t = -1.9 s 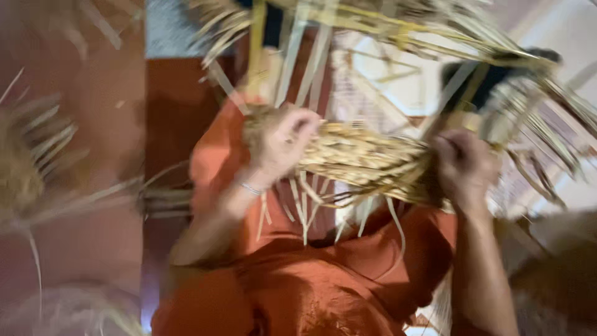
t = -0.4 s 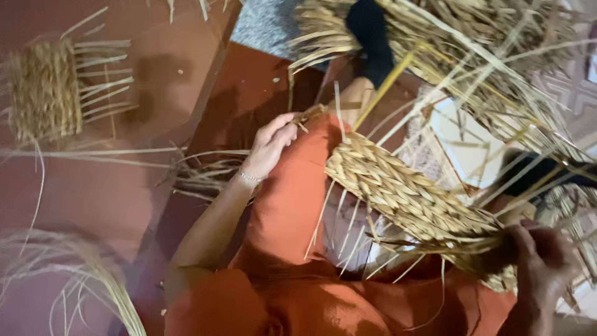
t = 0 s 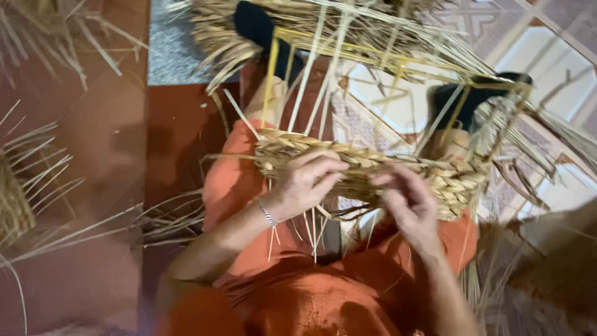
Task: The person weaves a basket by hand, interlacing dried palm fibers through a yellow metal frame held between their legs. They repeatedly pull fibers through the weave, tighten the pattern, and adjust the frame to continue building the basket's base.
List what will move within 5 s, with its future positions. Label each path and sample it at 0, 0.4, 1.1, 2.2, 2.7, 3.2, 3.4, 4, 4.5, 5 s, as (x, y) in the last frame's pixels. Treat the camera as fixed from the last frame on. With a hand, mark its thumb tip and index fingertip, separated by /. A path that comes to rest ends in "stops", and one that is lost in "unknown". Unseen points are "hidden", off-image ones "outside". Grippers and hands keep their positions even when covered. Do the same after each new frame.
woven basket on yellow metal frame: (373, 163) (373, 164) (357, 167) (351, 165) (349, 166) (347, 162) (346, 160) (356, 159) stops
dried palm fiber strand: (303, 163) (359, 185) (339, 180) hidden hidden hidden hidden hidden hidden hidden
left hand: (339, 176)/(342, 168) (360, 175)/(362, 173) (387, 192)/(388, 183) (396, 187)/(396, 165) (359, 169)/(359, 165) (375, 171)/(390, 160) (388, 143)/(386, 140) (365, 156)/(381, 170) (362, 158)/(361, 147) (352, 156)/(354, 151)
right hand: (399, 191)/(398, 172) (437, 183)/(425, 182) (406, 197)/(414, 183) (423, 156)/(435, 149) (405, 169)/(404, 153) (406, 158)/(416, 163) (410, 158)/(415, 159) (401, 153)/(405, 145) (395, 154)/(399, 151) (402, 149)/(428, 126)

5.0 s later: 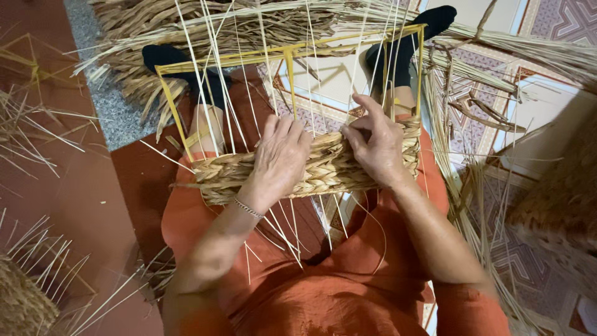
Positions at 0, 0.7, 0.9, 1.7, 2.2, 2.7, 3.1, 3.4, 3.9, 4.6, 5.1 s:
left hand: (302, 151)/(303, 146) (295, 157)/(298, 154) (299, 158)/(302, 151) (295, 139)/(317, 148) (288, 150)/(286, 143) (317, 174)/(300, 146) (309, 171)/(313, 158) (305, 153)/(305, 147) (320, 163)/(320, 156) (305, 178)/(317, 169) (289, 151)/(296, 139)
right hand: (345, 128)/(357, 97) (345, 156)/(338, 140) (337, 140)/(340, 133) (333, 138)/(332, 125) (326, 144)/(332, 144) (332, 127)/(335, 107) (328, 129)/(336, 103) (327, 140)/(318, 129) (329, 136)/(332, 137) (319, 134)/(318, 127) (319, 131)/(319, 120)

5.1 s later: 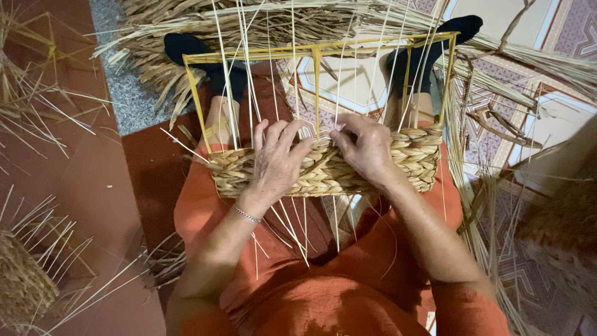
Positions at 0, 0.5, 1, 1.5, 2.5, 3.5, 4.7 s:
left hand: (303, 150)/(312, 138) (288, 162)/(286, 160) (315, 119)/(319, 113) (309, 125)/(307, 116) (249, 118)/(258, 118) (183, 183)/(193, 176) (291, 152)/(302, 132)
right hand: (335, 132)/(336, 121) (325, 149)/(322, 139) (333, 123)/(339, 112) (328, 139)/(324, 129) (317, 153)/(316, 139) (323, 142)/(321, 138) (326, 139)/(322, 130)

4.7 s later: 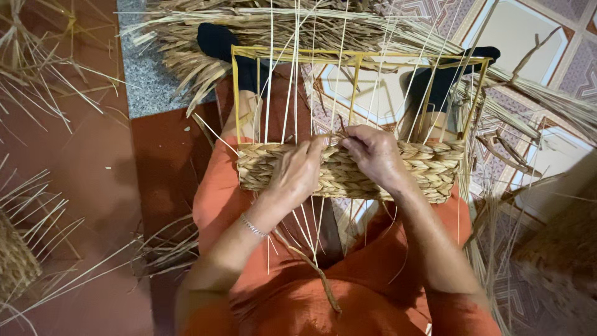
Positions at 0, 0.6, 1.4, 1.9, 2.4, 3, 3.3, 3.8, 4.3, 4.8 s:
woven basket on yellow metal frame: (349, 159) (348, 159) (351, 160) (363, 156) (380, 146) (384, 143) (381, 146) (362, 159) (352, 159) (353, 160)
dried palm fiber strand: hidden hidden hidden hidden hidden hidden (190, 225) (198, 176) (262, 155) (264, 154)
left hand: (309, 153)/(322, 135) (320, 144)/(321, 129) (313, 156)/(308, 134) (225, 148)/(222, 143) (217, 193)/(201, 187) (200, 202)/(196, 197) (191, 165)/(191, 169) (253, 149)/(251, 146) (334, 152)/(332, 145) (303, 183)/(299, 179)
right hand: (344, 144)/(342, 135) (345, 143)/(344, 139) (336, 148)/(332, 146) (354, 132)/(356, 129) (389, 123)/(390, 123) (390, 124)/(392, 122) (388, 127)/(389, 125) (362, 143)/(365, 138) (350, 154)/(353, 152) (336, 136)/(330, 125)

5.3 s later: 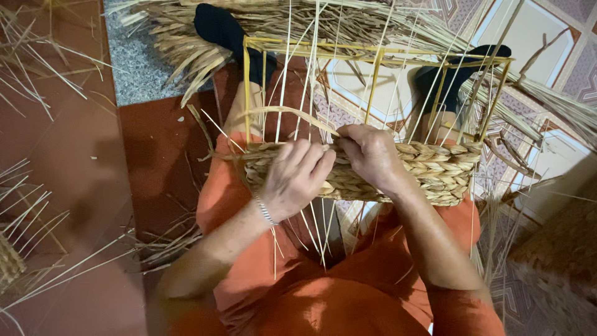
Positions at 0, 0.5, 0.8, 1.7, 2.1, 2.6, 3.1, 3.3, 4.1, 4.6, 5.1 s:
woven basket on yellow metal frame: (362, 161) (362, 160) (366, 161) (373, 153) (370, 153) (365, 154) stops
long dried palm fiber strand: (204, 131) (204, 131) (204, 131) (204, 131) (208, 129) (178, 116) (288, 141) (287, 142) (272, 143) (250, 82) hidden
left hand: (322, 152)/(325, 140) (289, 120)/(306, 133) (270, 150)/(298, 153) (196, 131)/(197, 124) (221, 134)/(212, 124) (180, 125)/(183, 115) (320, 139)/(314, 138) (323, 143)/(317, 138) (292, 153)/(286, 148) (311, 151)/(315, 144) (281, 119)/(296, 131)
right hand: (341, 141)/(337, 135) (339, 138)/(334, 132) (339, 136)/(334, 134) (365, 133)/(368, 135) (372, 135)/(375, 133) (350, 137)/(353, 134) (341, 156)/(346, 153) (341, 156)/(347, 153) (328, 142)/(316, 130) (327, 137)/(328, 140) (323, 137)/(320, 131)

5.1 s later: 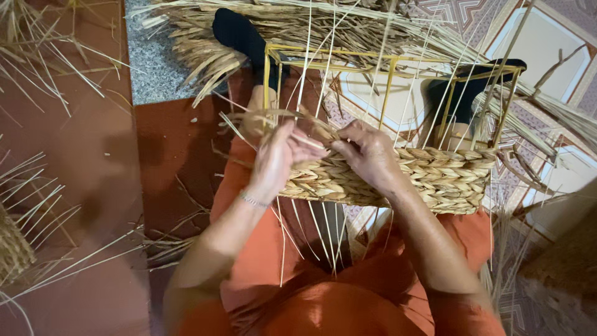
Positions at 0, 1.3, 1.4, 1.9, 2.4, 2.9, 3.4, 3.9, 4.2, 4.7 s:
left hand: (295, 125)/(309, 137) (272, 125)/(266, 109) (280, 121)/(281, 109) (318, 116)/(323, 102) (261, 138)/(283, 143) (286, 159)/(284, 146) (278, 128)/(265, 119) (300, 134)/(303, 128) (295, 110)/(298, 114) (275, 128)/(271, 102)
right hand: (335, 144)/(333, 138) (323, 151)/(320, 140) (325, 145)/(324, 141) (330, 141)/(332, 139) (324, 137)/(320, 132) (320, 131)/(328, 119) (314, 155)/(308, 135) (316, 141)/(313, 136) (318, 135)/(321, 127) (313, 143)/(306, 138)

